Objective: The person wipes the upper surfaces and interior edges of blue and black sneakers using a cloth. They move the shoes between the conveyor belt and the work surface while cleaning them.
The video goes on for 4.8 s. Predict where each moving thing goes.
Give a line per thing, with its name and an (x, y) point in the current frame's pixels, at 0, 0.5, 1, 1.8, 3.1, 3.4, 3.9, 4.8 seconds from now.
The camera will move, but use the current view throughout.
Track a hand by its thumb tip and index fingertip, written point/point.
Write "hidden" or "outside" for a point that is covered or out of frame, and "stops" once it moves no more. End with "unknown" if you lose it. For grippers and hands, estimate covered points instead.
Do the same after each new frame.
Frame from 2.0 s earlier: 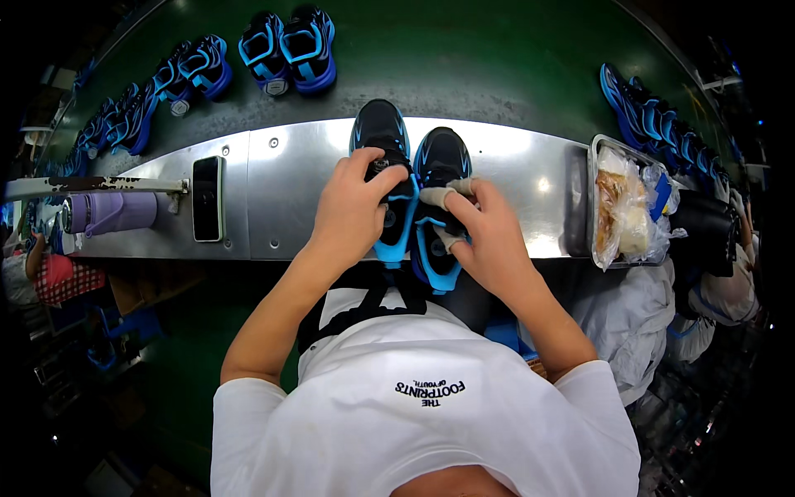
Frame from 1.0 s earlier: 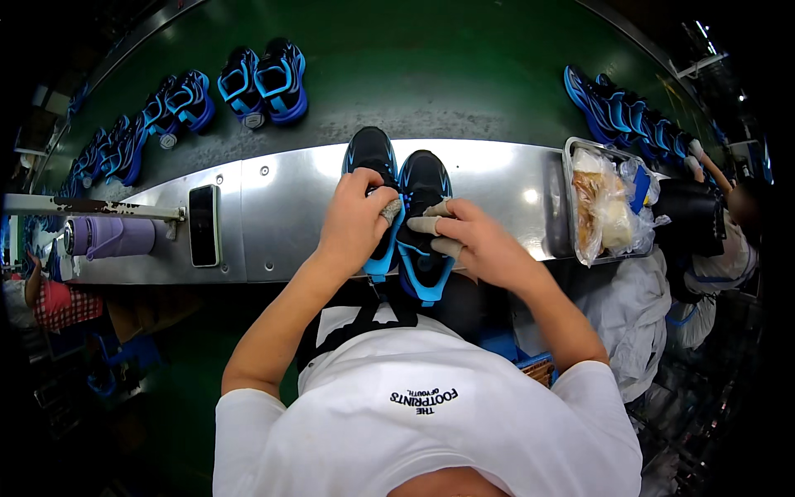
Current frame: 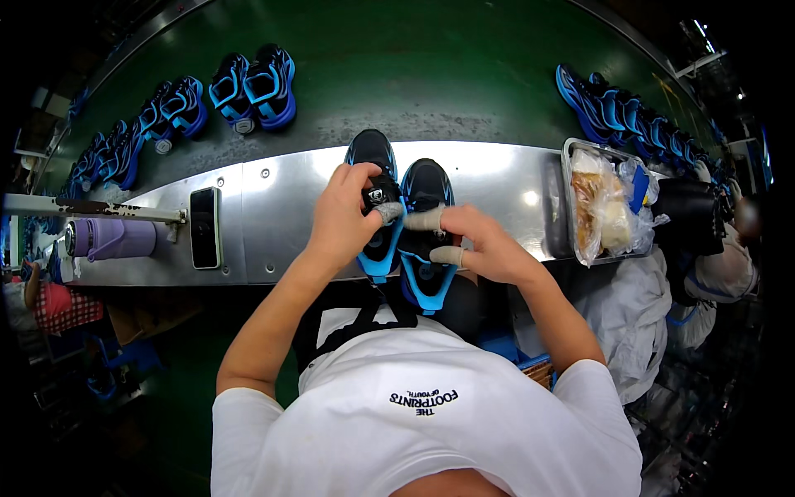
black and blue sneaker (left foot): (375, 200) (379, 200) (383, 200) (387, 200) (392, 196) (397, 198) stops
black and blue sneaker (right foot): (427, 231) (435, 233) (442, 237) (451, 240) (456, 245) (456, 241) (463, 221) (472, 223)
left hand: (380, 211)/(386, 174) (378, 213)/(396, 173) (384, 208)/(395, 175) (396, 202)/(402, 172) (413, 272)/(416, 251) (433, 314)/(442, 295) (441, 302)/(458, 277) (401, 200)/(413, 175)
right hand: (433, 252)/(419, 224) (442, 246)/(432, 212) (444, 260)/(431, 228) (445, 255)/(440, 221) (457, 253)/(413, 226) (467, 246)/(418, 210) (479, 227)/(460, 194) (470, 242)/(462, 201)

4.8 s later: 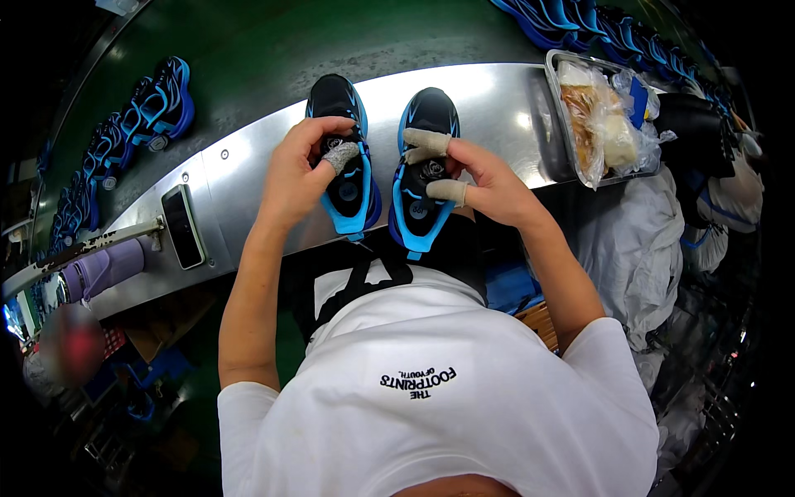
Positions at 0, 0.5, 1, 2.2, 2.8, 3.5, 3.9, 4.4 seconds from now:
black and blue sneaker (right foot): (426, 168) (429, 171) (431, 169) (429, 175) (432, 175) (435, 174) (452, 135) (451, 132)
left hand: (340, 157)/(348, 125) (421, 220)/(431, 219) (429, 211)/(444, 204) (435, 188)/(415, 176) (431, 205)/(444, 165) (432, 204)/(449, 180) (352, 154)/(349, 126) (352, 165)/(357, 128)
right hand: (426, 191)/(408, 143) (434, 192)/(414, 148) (429, 187)/(421, 152) (420, 209)/(428, 146) (450, 200)/(442, 146) (449, 219)/(452, 146) (489, 166)/(468, 108) (490, 151)/(464, 108)

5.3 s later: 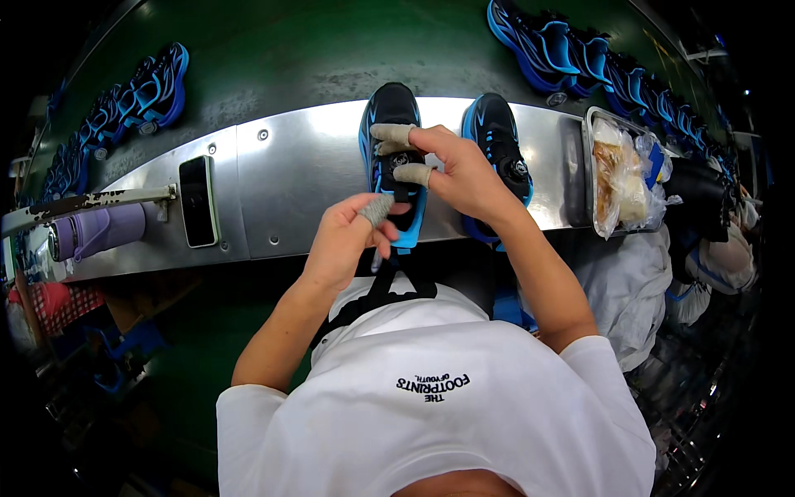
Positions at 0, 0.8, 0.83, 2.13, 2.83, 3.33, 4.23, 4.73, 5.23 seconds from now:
black and blue sneaker (left foot): (395, 165) (413, 158) (414, 158) (408, 165) (399, 160) (243, 34) (215, 65) stops
black and blue sneaker (right foot): (498, 165) (498, 165) (498, 165) (498, 165) (448, 163) (287, 30) (264, 43) stops
black and blue sneaker (left foot): (530, 50) (530, 50) (530, 50) (530, 50) (530, 50) (530, 50) (369, 162) (372, 170) (371, 168)
black and blue sneaker (right foot): (581, 57) (581, 57) (581, 57) (581, 57) (581, 57) (555, 40) (446, 164) (443, 187) (444, 181)
left hand: (381, 196)/(396, 195) (390, 169)/(370, 158) (391, 171)/(369, 159) (392, 181)/(407, 148) (429, 251)/(439, 221) (268, 69)/(267, 52) (356, 184)/(345, 140) (367, 172)/(375, 141) (382, 191)/(400, 168)
right hand: (399, 181)/(382, 141) (382, 190)/(402, 122) (381, 190)/(402, 123) (399, 164)/(412, 120) (474, 161)/(467, 142) (526, 86)/(530, 55) (416, 264)/(403, 232) (452, 182)/(436, 146) (456, 207)/(441, 173)

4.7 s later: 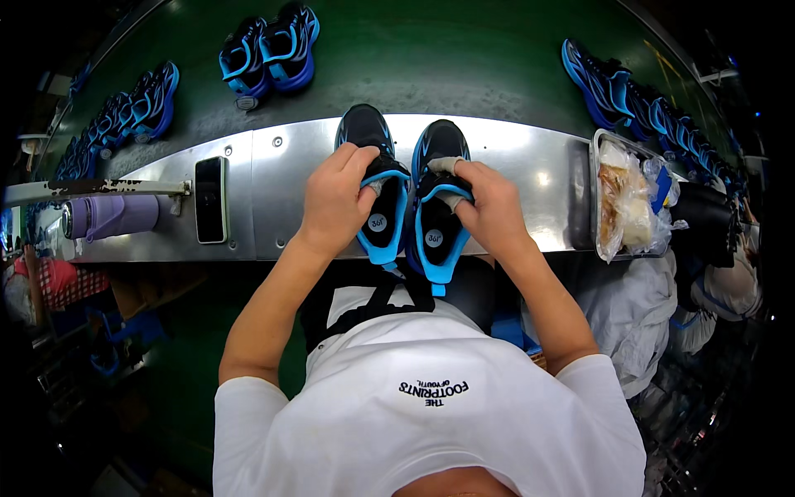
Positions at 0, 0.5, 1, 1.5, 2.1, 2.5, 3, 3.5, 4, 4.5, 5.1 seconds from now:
black and blue sneaker (right foot): (439, 201) (437, 192) (434, 198) (437, 205) (448, 207) (457, 207) (463, 212) (461, 210) (466, 214) (470, 215) (482, 213)
left hand: (369, 185)/(378, 154) (382, 205)/(402, 182) (377, 211)/(398, 186) (377, 196)/(391, 174) (373, 189)/(387, 159) (384, 197)/(396, 165) (371, 190)/(389, 154) (366, 187)/(386, 153) (374, 191)/(387, 160) (382, 184)/(385, 163) (445, 240)/(458, 235)
right hand: (452, 200)/(438, 163) (455, 225)/(441, 189) (436, 244)/(427, 231) (436, 225)/(422, 213) (444, 226)/(425, 195) (443, 220)/(434, 184) (447, 231)/(436, 189) (451, 218)/(438, 179) (449, 224)/(441, 186) (451, 218)/(451, 175) (461, 229)/(447, 191)

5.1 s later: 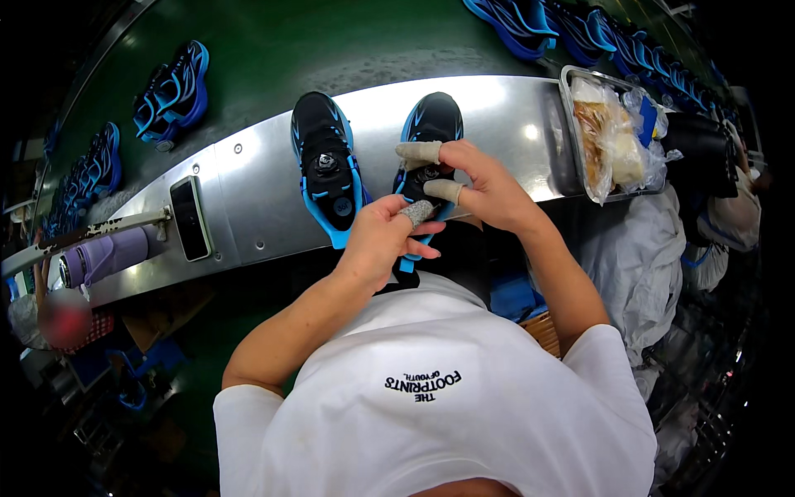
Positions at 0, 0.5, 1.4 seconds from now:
left hand: (418, 212)/(433, 204) (418, 207)/(435, 201) (336, 182)/(335, 140)
right hand: (429, 197)/(406, 160) (414, 194)/(399, 158) (372, 104)/(366, 82)

